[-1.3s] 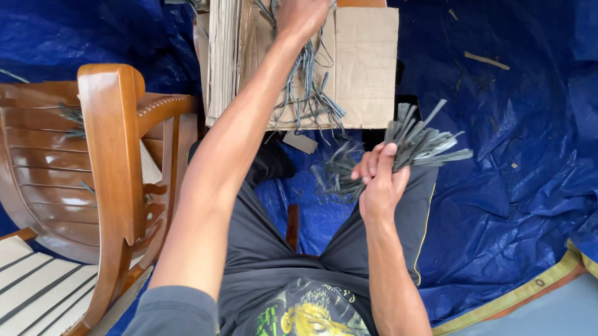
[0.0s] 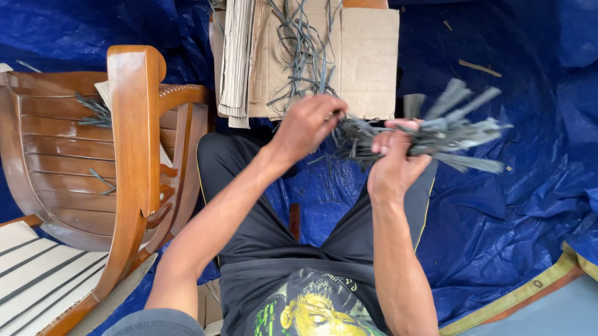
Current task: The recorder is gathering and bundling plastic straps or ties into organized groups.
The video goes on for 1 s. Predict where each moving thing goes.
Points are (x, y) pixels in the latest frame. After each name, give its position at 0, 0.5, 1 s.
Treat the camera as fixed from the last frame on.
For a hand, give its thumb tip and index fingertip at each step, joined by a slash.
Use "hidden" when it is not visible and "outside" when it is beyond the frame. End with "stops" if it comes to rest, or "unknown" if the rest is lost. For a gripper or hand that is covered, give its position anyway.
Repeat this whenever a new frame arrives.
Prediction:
bundle of gray plastic straps: (411, 138) (475, 156) (440, 138)
right hand: (410, 127)/(402, 127) (523, 162)/(476, 170) (436, 124)/(428, 132)

